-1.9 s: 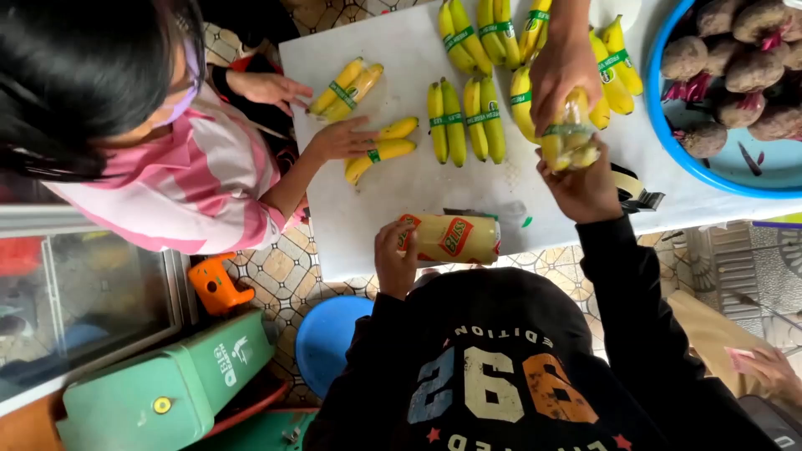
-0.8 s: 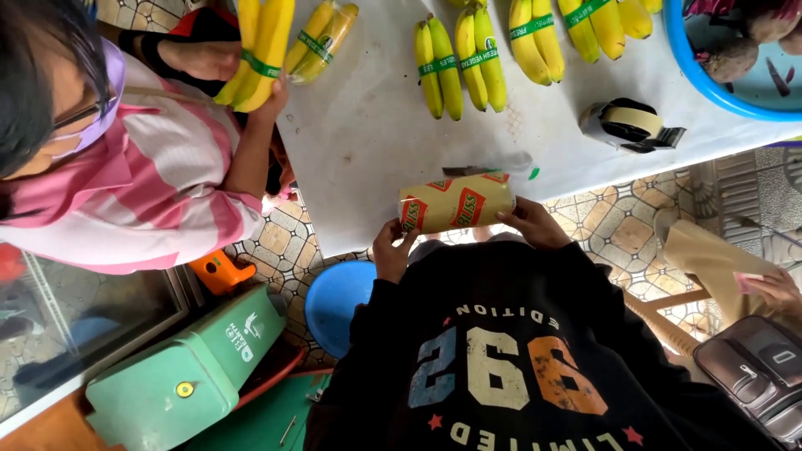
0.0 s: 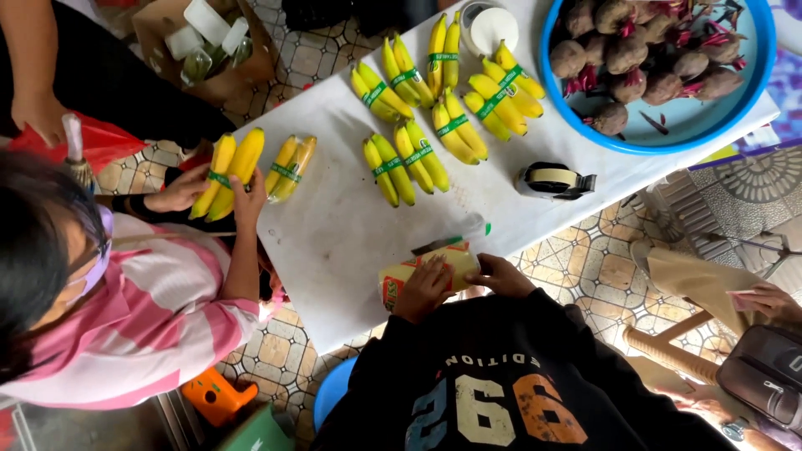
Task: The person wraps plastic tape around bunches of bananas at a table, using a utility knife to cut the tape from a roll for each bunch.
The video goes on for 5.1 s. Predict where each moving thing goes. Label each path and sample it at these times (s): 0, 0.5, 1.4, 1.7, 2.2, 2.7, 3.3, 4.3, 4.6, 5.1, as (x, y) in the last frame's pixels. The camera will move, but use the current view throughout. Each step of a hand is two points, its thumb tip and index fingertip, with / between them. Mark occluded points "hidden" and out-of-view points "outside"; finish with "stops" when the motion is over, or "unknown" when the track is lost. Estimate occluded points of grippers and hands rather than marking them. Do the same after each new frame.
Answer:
roll of plastic wrap: (430, 276) (430, 272) (430, 270) (429, 272) (431, 262) (431, 260) (404, 297) (421, 275) (433, 271) (438, 279)
utility knife: (454, 237) (454, 237) (454, 237) (454, 237) (454, 237) (454, 237) (450, 240) (484, 209) stops
left hand: (459, 292)/(454, 267) (452, 286)/(454, 272) (444, 286)/(439, 259) (415, 277)/(414, 267) (435, 287)/(429, 262) (406, 278)/(365, 262) (356, 305)/(364, 313) (392, 274)/(376, 263) (408, 280)/(406, 276) (411, 290)/(408, 290)
right hand: (462, 279)/(466, 270) (460, 275)/(462, 266) (466, 270)/(461, 257) (465, 274)/(463, 262) (468, 243)/(466, 254) (451, 268)/(451, 264) (467, 242)/(458, 231) (446, 268)/(451, 274) (456, 259)/(462, 266) (468, 281)/(461, 245)

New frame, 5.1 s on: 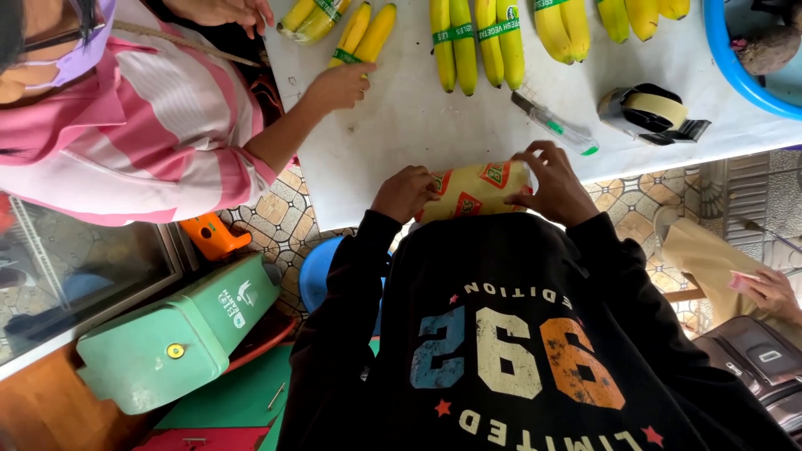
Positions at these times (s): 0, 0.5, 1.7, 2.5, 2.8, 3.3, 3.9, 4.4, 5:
right hand: (507, 203)/(515, 159) (502, 188)/(512, 185) (504, 187)/(506, 180) (497, 193)/(497, 175) (488, 201)/(480, 185) (476, 199)/(480, 190) (473, 195)/(475, 188) (487, 195)/(492, 181) (510, 192)/(510, 186)

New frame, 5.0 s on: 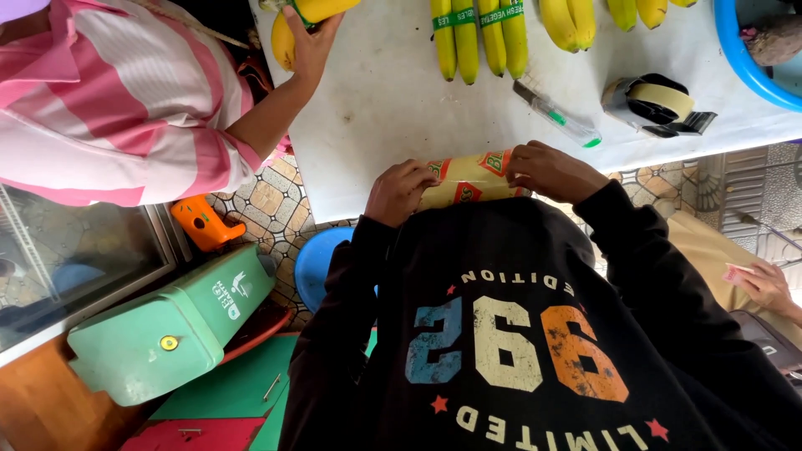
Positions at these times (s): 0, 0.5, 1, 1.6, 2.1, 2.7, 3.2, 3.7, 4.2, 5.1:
roll of plastic wrap: (469, 179) (470, 179) (469, 179) (469, 184) (466, 184) (460, 194) (457, 199) (457, 200) (461, 200) (470, 180)
greenish banana bunch with green tape: (503, 23) (503, 23) (503, 23) (503, 23) (503, 23) (470, 161) (466, 172) (458, 179) (468, 176) (474, 183)
left hand: (435, 181)/(434, 182) (427, 157)/(426, 154) (430, 126)/(431, 134) (427, 134)/(428, 143) (429, 143)/(420, 148) (426, 133)/(430, 137) (432, 129)/(434, 138) (433, 131)/(435, 139) (436, 132)/(437, 141) (444, 142)/(441, 153)
right hand: (509, 186)/(509, 180) (516, 150)/(517, 147) (520, 128)/(513, 131) (513, 105)/(518, 94) (481, 69)/(522, 24) (506, 195)/(490, 133) (504, 204)/(485, 150) (500, 209)/(475, 158) (504, 210)/(488, 159) (485, 156)/(477, 141)

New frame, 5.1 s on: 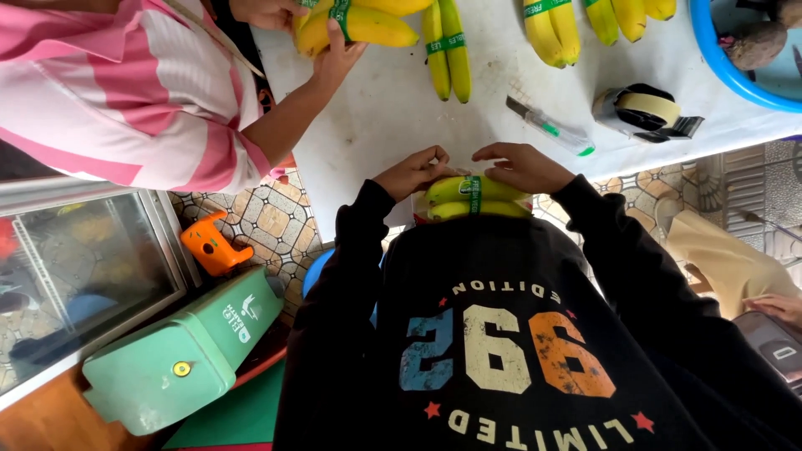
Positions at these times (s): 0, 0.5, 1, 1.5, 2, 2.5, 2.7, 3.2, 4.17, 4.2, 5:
left hand: (446, 160)/(443, 171) (445, 161)/(442, 172) (446, 161)/(444, 172) (448, 162)/(446, 173) (454, 160)/(453, 170) (450, 163)/(448, 172) (450, 164)/(446, 172) (456, 160)/(454, 170) (457, 162)/(455, 170) (458, 161)/(455, 170) (465, 172)/(461, 179)
right hand: (484, 171)/(476, 157) (483, 166)/(482, 164) (493, 166)/(481, 168) (500, 176)/(492, 180) (500, 177)/(498, 177) (496, 174)/(486, 175) (498, 181)/(491, 181) (497, 181)/(492, 180) (514, 186)/(497, 184) (515, 186)/(498, 184) (522, 202)/(510, 201)

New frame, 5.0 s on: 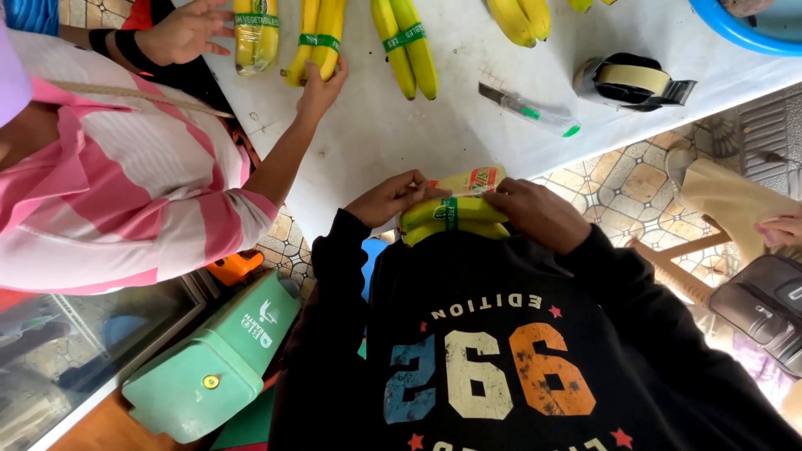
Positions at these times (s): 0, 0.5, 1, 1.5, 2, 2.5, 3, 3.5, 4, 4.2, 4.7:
left hand: (432, 190)/(430, 198) (431, 207)/(426, 213) (429, 209)/(426, 214) (430, 206)/(426, 213) (428, 203)/(424, 211) (432, 204)/(426, 212) (434, 204)/(428, 213) (434, 205)/(427, 214) (426, 196)/(424, 202) (425, 194)/(425, 200) (420, 175)/(425, 180)
right hand: (500, 207)/(489, 206) (486, 186)/(477, 186) (473, 202)/(467, 201) (468, 197)/(467, 197) (492, 166)/(483, 165) (479, 199)/(473, 196) (485, 195)/(475, 193) (481, 189)/(476, 185) (480, 178)/(476, 174) (481, 195)/(472, 180) (493, 185)/(490, 182)

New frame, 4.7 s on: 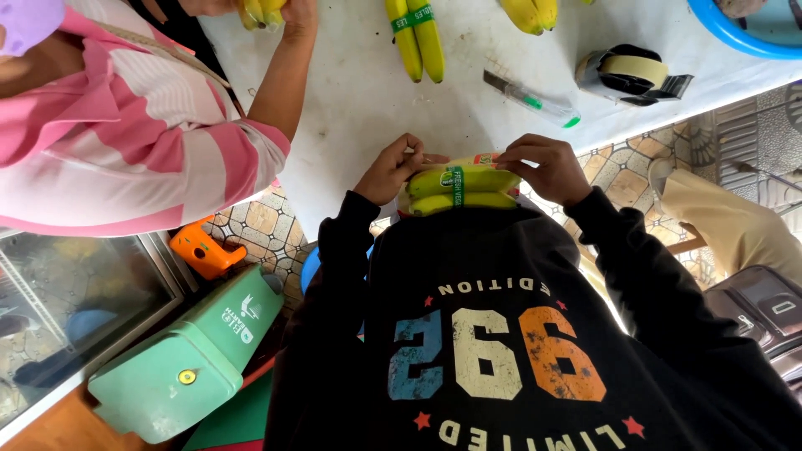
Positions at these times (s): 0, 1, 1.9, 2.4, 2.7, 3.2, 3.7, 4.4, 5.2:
roll of plastic wrap: (464, 165) (464, 165) (464, 165) (464, 165) (464, 165) (464, 165) (464, 165) (464, 165) (478, 184)
greenish banana bunch with green tape: (461, 187) (457, 174) (459, 170) (459, 167) (457, 166) (460, 171) (460, 172) (468, 169) (465, 136)
left hand: (429, 150)/(432, 156) (417, 167)/(415, 172) (432, 205)/(439, 175) (426, 193)/(442, 162) (447, 181)/(444, 158) (463, 174)/(441, 167) (461, 177)/(453, 154) (474, 203)/(461, 153) (462, 166)/(465, 113)
right hand: (499, 165)/(497, 162) (507, 164)/(506, 161) (490, 196)/(497, 169) (495, 185)/(485, 158) (493, 185)/(490, 162) (489, 190)/(495, 170) (491, 189)/(498, 169) (494, 190)/(510, 145) (508, 209)/(506, 196)

